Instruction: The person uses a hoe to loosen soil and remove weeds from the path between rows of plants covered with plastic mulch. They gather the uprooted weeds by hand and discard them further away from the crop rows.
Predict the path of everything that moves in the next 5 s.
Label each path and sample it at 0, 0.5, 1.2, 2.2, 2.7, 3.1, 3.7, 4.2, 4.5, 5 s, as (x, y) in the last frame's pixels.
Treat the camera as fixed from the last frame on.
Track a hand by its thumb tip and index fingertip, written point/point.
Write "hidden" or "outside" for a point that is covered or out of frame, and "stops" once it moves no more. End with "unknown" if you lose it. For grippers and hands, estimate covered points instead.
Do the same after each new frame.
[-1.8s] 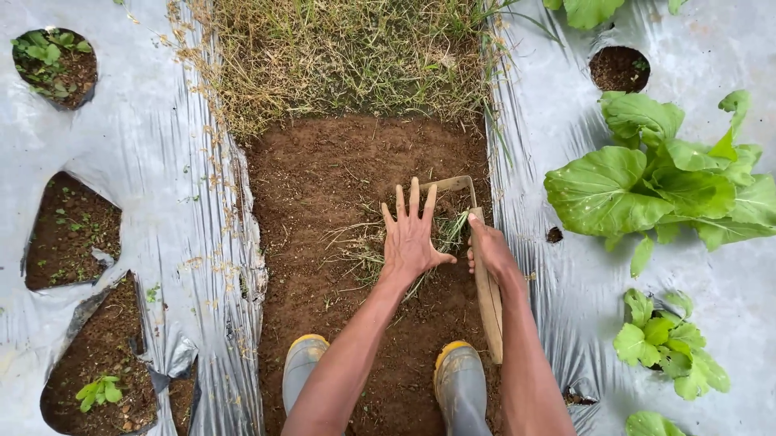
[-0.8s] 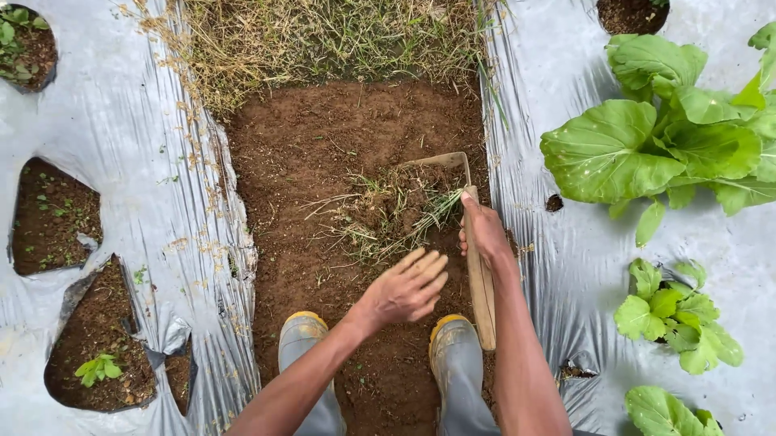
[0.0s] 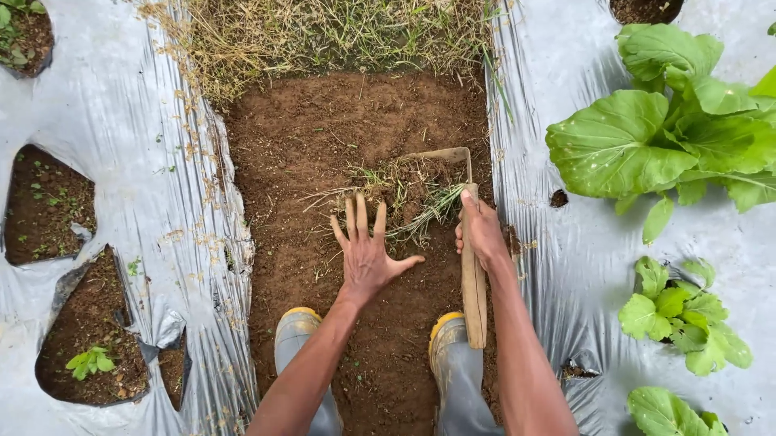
small hand hoe with wooden handle: (470, 220) (449, 247) (439, 253) (478, 232) hidden hidden hidden hidden hidden hidden
clump of uprooted weeds and soil: (403, 202) (410, 200) (408, 202) (389, 91) hidden hidden hidden hidden hidden hidden
left hand: (424, 257)/(384, 200) (407, 229)/(396, 176) (375, 195)/(380, 173) (317, 130)/(309, 61) unknown
right hand: (467, 192)/(461, 217) (448, 216)/(440, 239) (438, 221)/(429, 244) (501, 139)/(479, 183) unknown

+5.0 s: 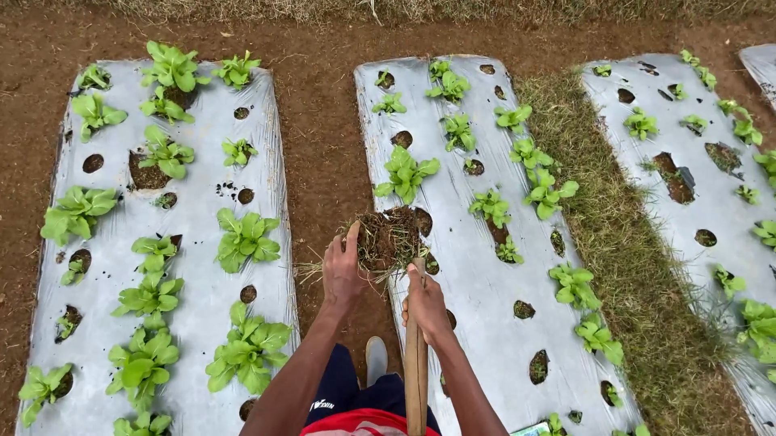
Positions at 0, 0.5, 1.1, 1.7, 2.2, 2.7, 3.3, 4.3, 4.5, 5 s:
small hand hoe with wooden handle: (416, 303) (368, 162) (330, 33) outside outside outside outside outside outside outside
clump of uprooted weeds and soil: (388, 241) (348, 128) (314, 15) outside outside outside outside outside outside outside
left hand: (361, 268)/(354, 226) (329, 165)/(321, 123) (297, 54)/(289, 6) outside outside outside outside outside outside outside
right hand: (411, 265)/(402, 289) (363, 132)/(360, 155) (325, 8)/(321, 30) outside outside outside outside outside outside outside

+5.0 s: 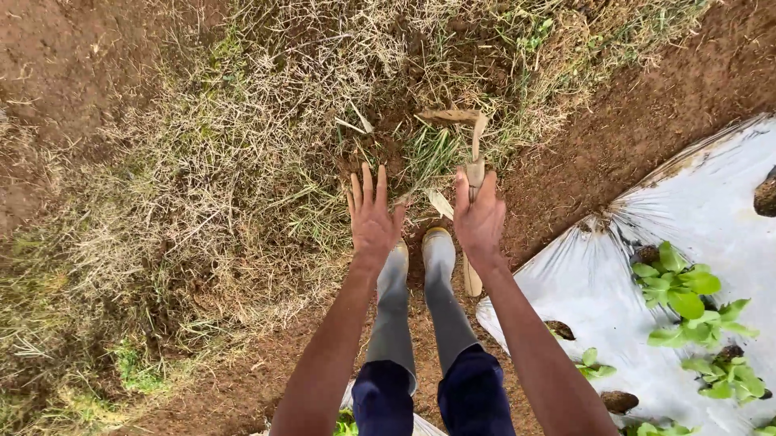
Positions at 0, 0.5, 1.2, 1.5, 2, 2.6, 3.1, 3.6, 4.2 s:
small hand hoe with wooden handle: (474, 191) (460, 189) outside outside outside outside outside outside outside
left hand: (401, 205)/(381, 167) (401, 222)/(393, 182) outside outside outside outside outside outside outside
right hand: (462, 179)/(473, 178) (449, 179)/(468, 177) outside outside outside outside outside outside outside

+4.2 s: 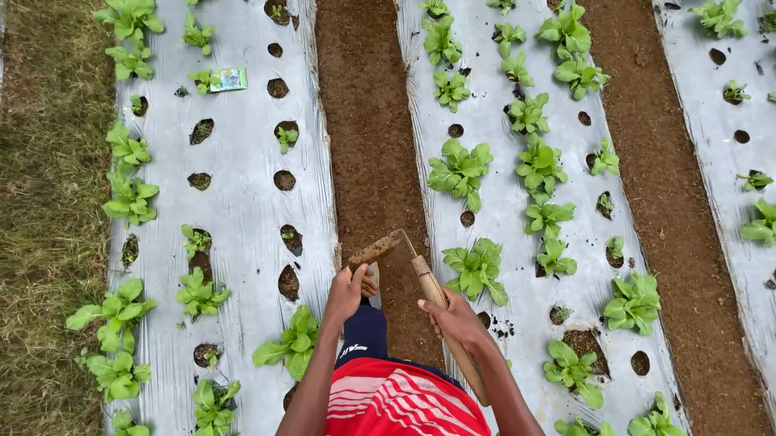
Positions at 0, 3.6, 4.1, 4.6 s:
small hand hoe with wooden handle: (433, 291) outside outside outside
left hand: (366, 267)/(373, 277) outside outside outside
right hand: (422, 303)/(441, 284) outside outside unknown

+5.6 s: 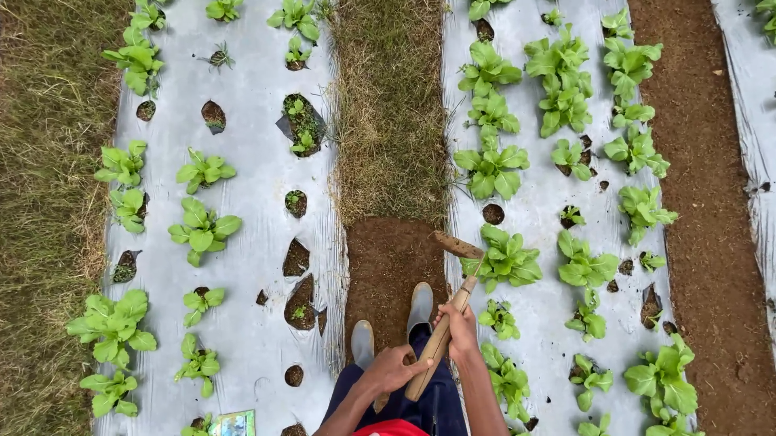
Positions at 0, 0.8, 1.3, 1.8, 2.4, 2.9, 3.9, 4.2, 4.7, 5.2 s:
small hand hoe with wooden handle: (455, 309) (390, 241) (377, 239) (374, 234) (380, 234) (386, 230) (379, 235) stops
left hand: (432, 359)/(413, 366) (381, 229)/(380, 230) (351, 223)/(351, 216) (351, 222)/(352, 223) (358, 223)/(359, 226) (357, 229)/(358, 230) (359, 230)/(359, 231) (359, 231)/(360, 232) (359, 232)/(360, 233) (357, 228)/(354, 227)
right hand: (440, 305)/(447, 307) (384, 237)/(386, 241) (370, 239)/(372, 241) (373, 230)/(373, 232) (374, 233)/(375, 235) (382, 233)/(382, 235) (376, 235)/(378, 236) (374, 234)/(376, 234) (372, 240)/(375, 239) (373, 240)/(376, 240)

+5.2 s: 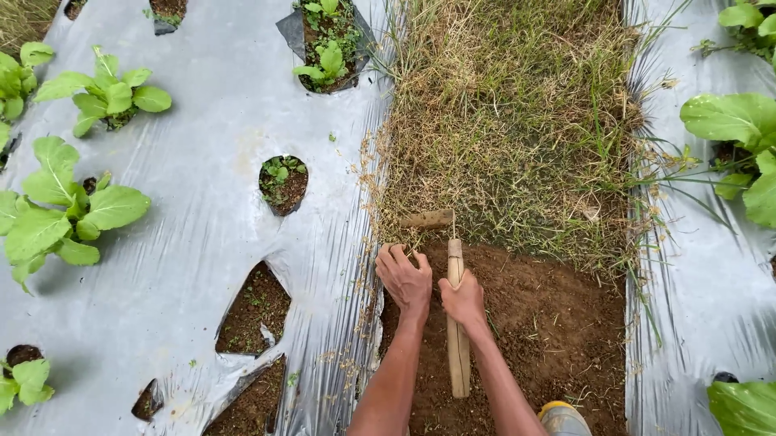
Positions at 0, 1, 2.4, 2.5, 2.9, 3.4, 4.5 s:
small hand hoe with wooden handle: (456, 279) (447, 264) (480, 266) (472, 280) (469, 276) (487, 294) (466, 282)
small tuft of dry grass: (406, 242) (399, 241) (404, 252) (408, 250) (413, 250) (426, 261) (432, 259)
left hand: (409, 253)/(404, 250) (394, 247)/(394, 238) (404, 263)/(387, 242) (411, 263)/(395, 239) (413, 262)/(406, 250) (438, 276)/(428, 257) (421, 257)/(424, 257)
right hand: (443, 286)/(448, 287) (440, 270)/(444, 268) (465, 276)/(470, 273) (464, 283)/(470, 281) (460, 281)/(465, 278) (474, 297)/(479, 295) (458, 287)/(463, 285)

